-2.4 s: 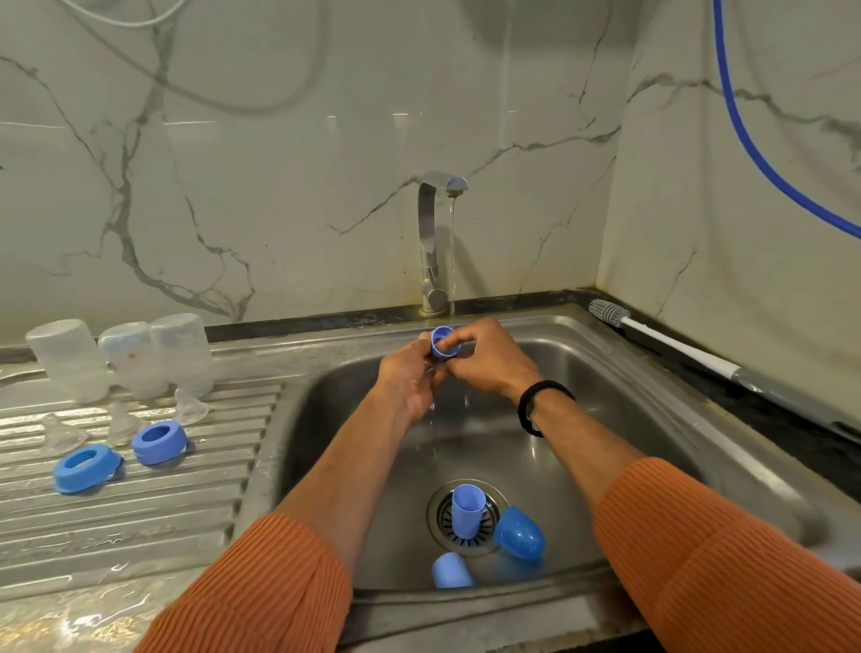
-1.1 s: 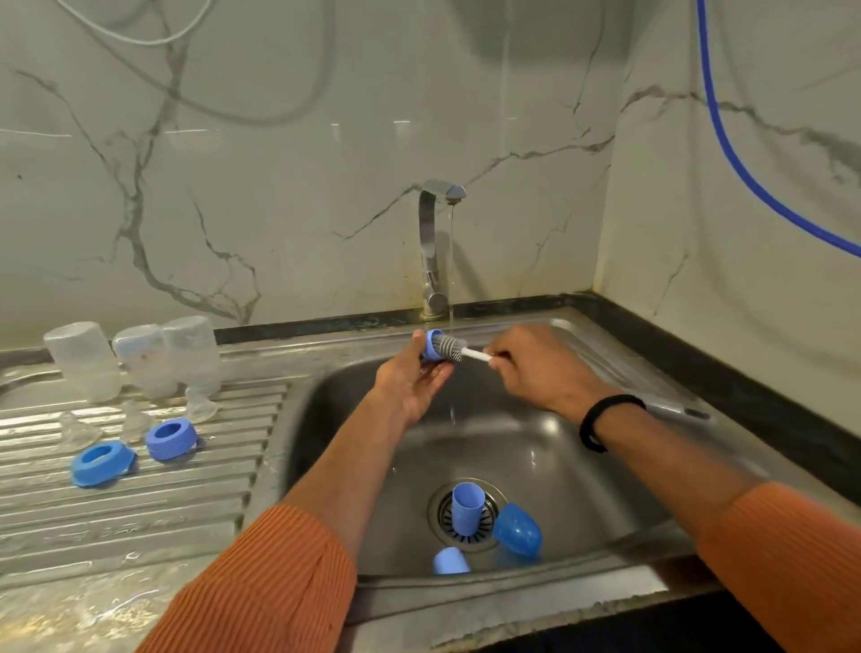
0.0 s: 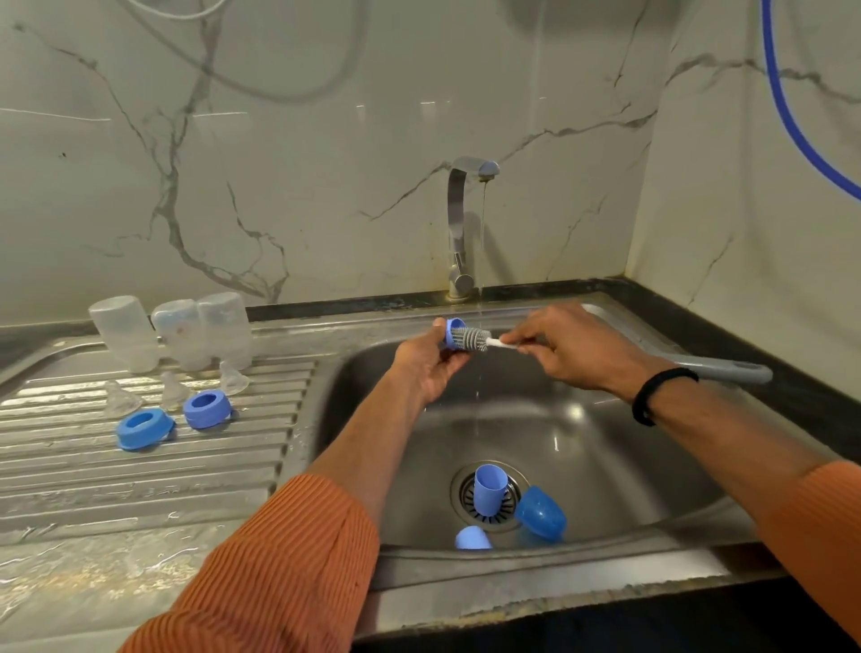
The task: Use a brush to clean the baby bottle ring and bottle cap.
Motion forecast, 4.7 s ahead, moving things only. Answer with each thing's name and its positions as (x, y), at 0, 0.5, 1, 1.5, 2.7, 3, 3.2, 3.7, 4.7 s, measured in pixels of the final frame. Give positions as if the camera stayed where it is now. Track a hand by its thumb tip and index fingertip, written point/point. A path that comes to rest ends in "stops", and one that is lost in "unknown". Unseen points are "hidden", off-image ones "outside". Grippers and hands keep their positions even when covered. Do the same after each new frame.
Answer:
periwinkle bottle ring: (453, 335) (459, 337) (457, 337) (440, 333) (459, 338) (477, 338) (476, 338) (476, 339) (440, 325)
grey and white bottle brush: (608, 357) (614, 351) (594, 377) (590, 384) (589, 377) (597, 374) (598, 377) (596, 382) (575, 385)
left hand: (450, 323)/(456, 334) (453, 324)/(458, 335) (468, 320)/(468, 326) (453, 326)/(448, 327) (482, 349)/(463, 337) (494, 354)/(476, 333) (496, 349)/(487, 342) (475, 345)/(468, 336) (446, 332)/(438, 326)
right hand: (521, 342)/(498, 334) (522, 345)/(504, 333) (525, 342)/(509, 334) (520, 354)/(503, 344) (519, 346)/(504, 337) (532, 340)/(515, 333) (532, 343)/(516, 335) (529, 351)/(514, 340) (511, 353)/(496, 342)

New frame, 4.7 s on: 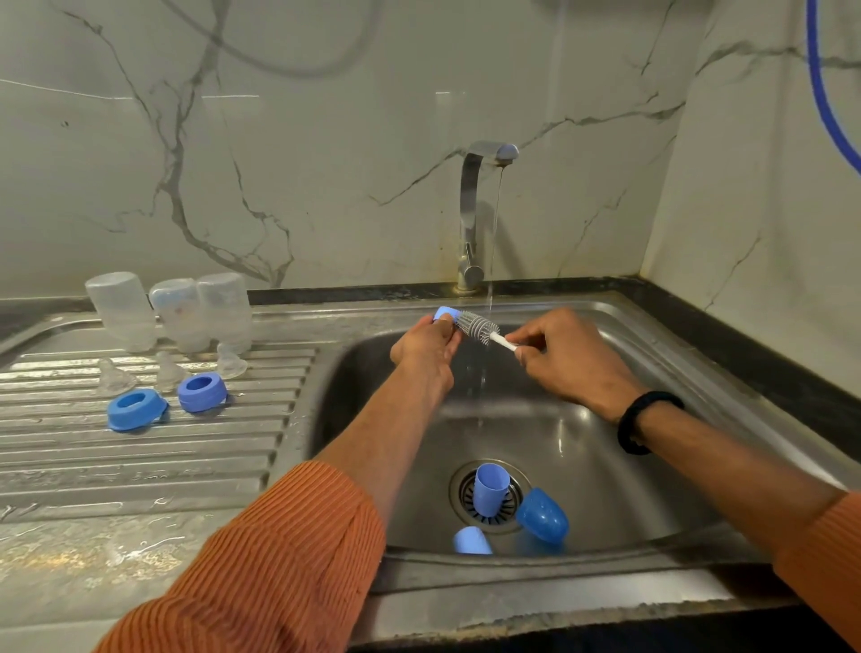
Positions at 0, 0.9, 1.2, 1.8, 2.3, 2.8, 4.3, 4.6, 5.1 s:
periwinkle bottle ring: (447, 316) (483, 321) (477, 328) (489, 312) (484, 313) (487, 312) (487, 323) stops
grey and white bottle brush: (589, 385) (620, 372) (609, 367) (763, 358) (772, 359) stops
left hand: (453, 324)/(444, 318) (475, 332)/(473, 321) (477, 333)/(467, 320) (482, 317)/(475, 302) (482, 323)/(474, 309) (478, 333)/(478, 310) (480, 321)/(486, 321) (479, 317)/(471, 307) (468, 330)/(473, 311)
right hand: (521, 349)/(505, 336) (553, 335)/(536, 325) (539, 336)/(519, 321) (703, 322)/(693, 310) (683, 329)/(674, 320) (479, 330)/(484, 309) (484, 348)/(480, 322) (488, 333)/(490, 311) (486, 337)/(490, 324)

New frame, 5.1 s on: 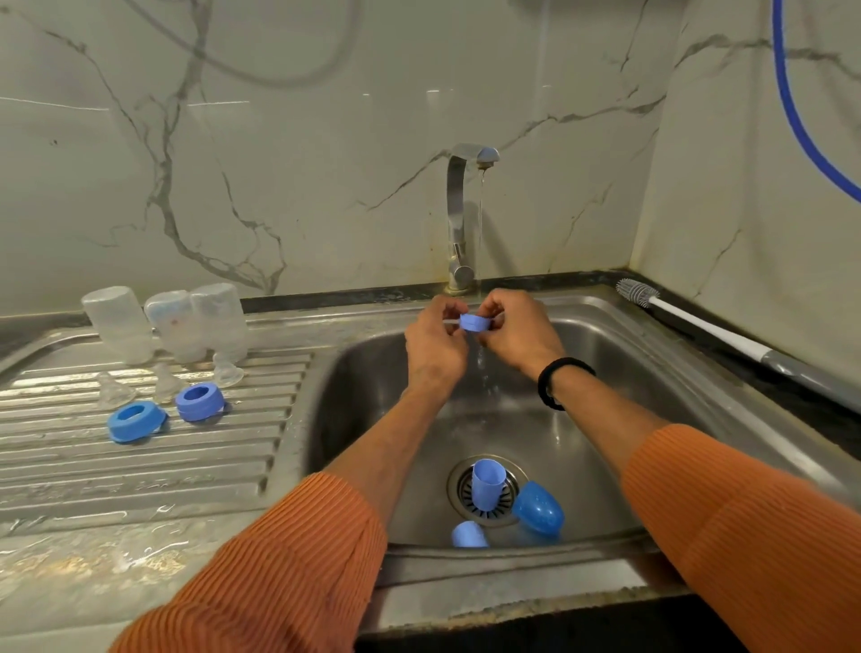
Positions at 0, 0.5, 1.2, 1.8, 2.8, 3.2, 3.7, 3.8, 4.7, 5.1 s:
periwinkle bottle ring: (474, 322) (414, 352) (116, 397) (52, 441) (60, 437) stops
periwinkle bottle cap: (488, 483) (488, 483) hidden hidden (487, 488) (477, 335) (473, 312) (469, 315) (480, 323) (446, 326)
left hand: (459, 330)/(462, 311) (403, 343)/(402, 342) (71, 380)/(92, 396) (4, 409)/(8, 401) (464, 478)/(461, 453) (486, 355)/(469, 330) (476, 322)/(455, 302) (477, 319)/(460, 293) (471, 312)/(464, 325) (440, 314)/(431, 302)
right hand: (477, 336)/(480, 323) (424, 380)/(415, 345) (99, 411)/(135, 388) (63, 418)/(71, 404) (475, 489)/(481, 459) (470, 328)/(485, 310) (480, 306)/(473, 311) (475, 321)/(460, 323) (587, 294)/(587, 288) (689, 326)/(700, 316)

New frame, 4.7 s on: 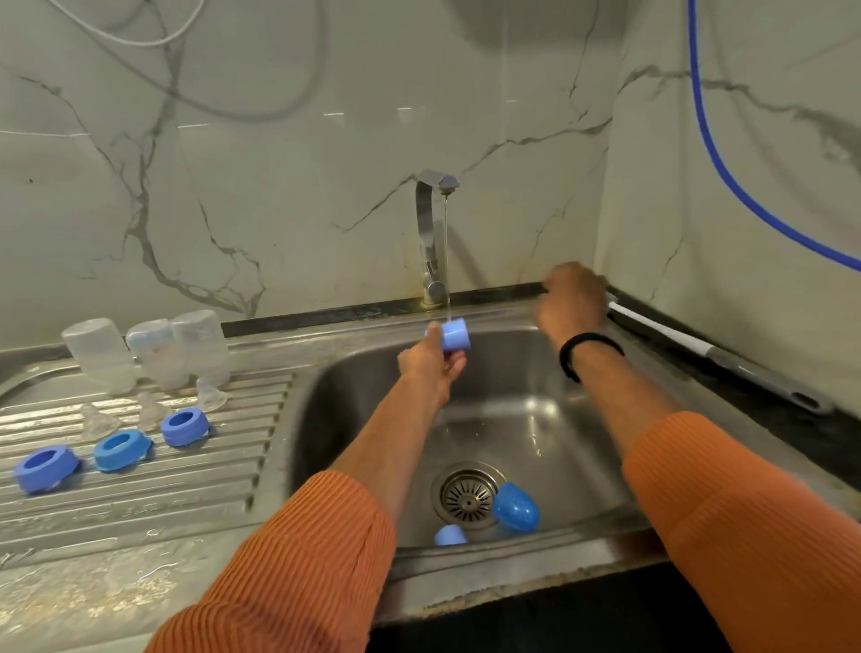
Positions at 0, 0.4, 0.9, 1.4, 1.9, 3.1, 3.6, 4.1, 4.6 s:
grey and white bottle brush: (697, 346) (696, 347) (551, 354) (526, 378) (521, 370) (515, 378) (517, 355) (510, 366) (514, 370)
periwinkle bottle cap: (453, 335) (420, 340) (387, 349) (395, 352) (392, 351) (380, 353) (380, 354) (362, 346) (383, 352)
left hand: (444, 325)/(439, 338) (414, 329)/(406, 318) (380, 338)/(378, 349) (393, 342)/(390, 354) (390, 342)/(387, 352) (382, 339)/(379, 352) (374, 342)/(369, 359) (362, 337)/(357, 349) (382, 341)/(379, 353)
right hand: (550, 303)/(550, 298) (644, 328)/(653, 318) (503, 340)/(493, 338) (457, 362)/(452, 364) (450, 358)/(449, 363) (442, 368)/(427, 355) (442, 349)/(442, 345) (444, 355)/(438, 356) (445, 362)/(439, 359)

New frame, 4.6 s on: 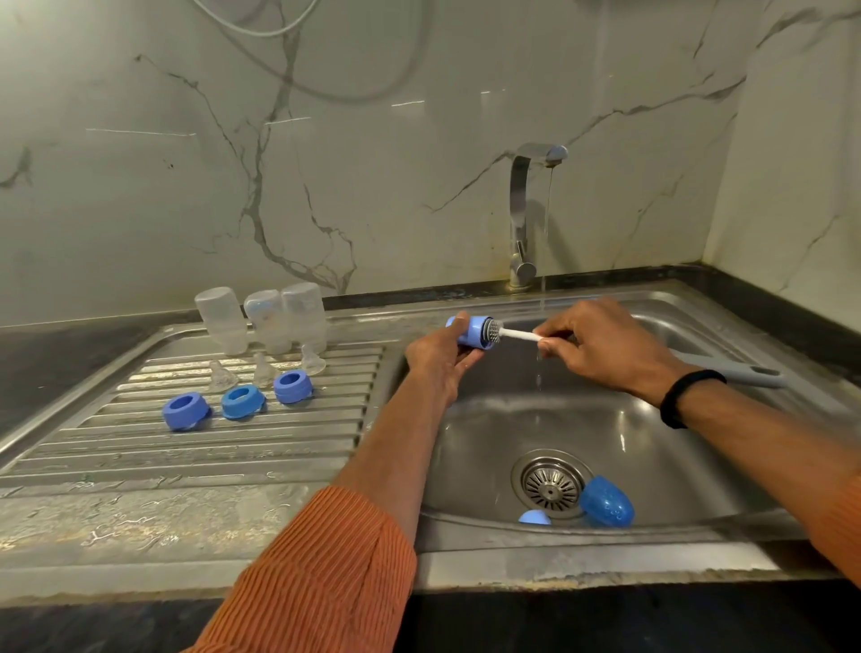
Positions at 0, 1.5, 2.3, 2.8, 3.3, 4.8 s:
grey and white bottle brush: (624, 353) (598, 373) (609, 388) (598, 384) (574, 403) (607, 396)
periwinkle bottle cap: (471, 331) (473, 321) (470, 323) (486, 329) (449, 331) (486, 302)
left hand: (472, 320)/(465, 332) (478, 310)/(471, 325) (470, 318)/(470, 326) (483, 320)/(482, 331) (433, 306)/(461, 327) (489, 305)/(479, 319)
right hand: (539, 343)/(532, 340) (532, 330)/(527, 334) (535, 340)/(531, 347) (535, 334)/(528, 344) (508, 353)/(504, 362) (546, 359)/(543, 367)

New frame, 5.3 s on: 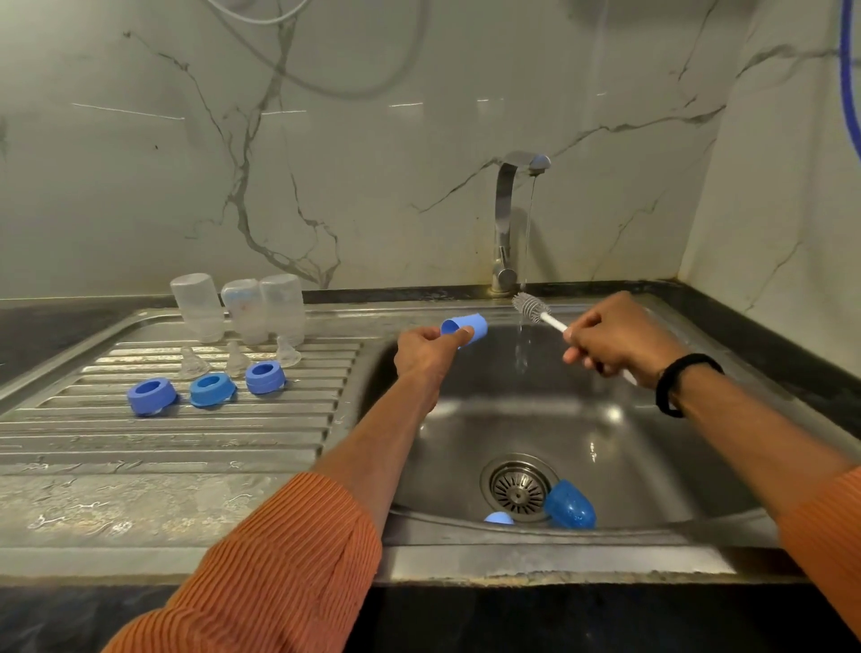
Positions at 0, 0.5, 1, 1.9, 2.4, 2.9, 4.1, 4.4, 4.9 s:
grey and white bottle brush: (627, 373) (766, 354) (780, 363) stops
periwinkle bottle cap: (464, 330) (513, 344) (509, 334) (521, 346) (513, 323) (514, 332) (508, 319) (520, 313) (515, 322)
left hand: (469, 329)/(449, 335) (519, 342)/(506, 318) (527, 336)/(497, 311) (537, 337)/(505, 323) (498, 291)/(500, 312) (502, 321)/(508, 330) (524, 317)/(505, 299) (529, 307)/(523, 292) (486, 325)/(503, 346)
right hand: (571, 335)/(566, 344) (703, 322)/(706, 313) (717, 338)/(709, 322) (684, 318)/(682, 318) (506, 335)/(518, 311) (506, 332)/(506, 328) (503, 339)/(517, 327) (511, 325)/(517, 329) (496, 327)/(522, 302)

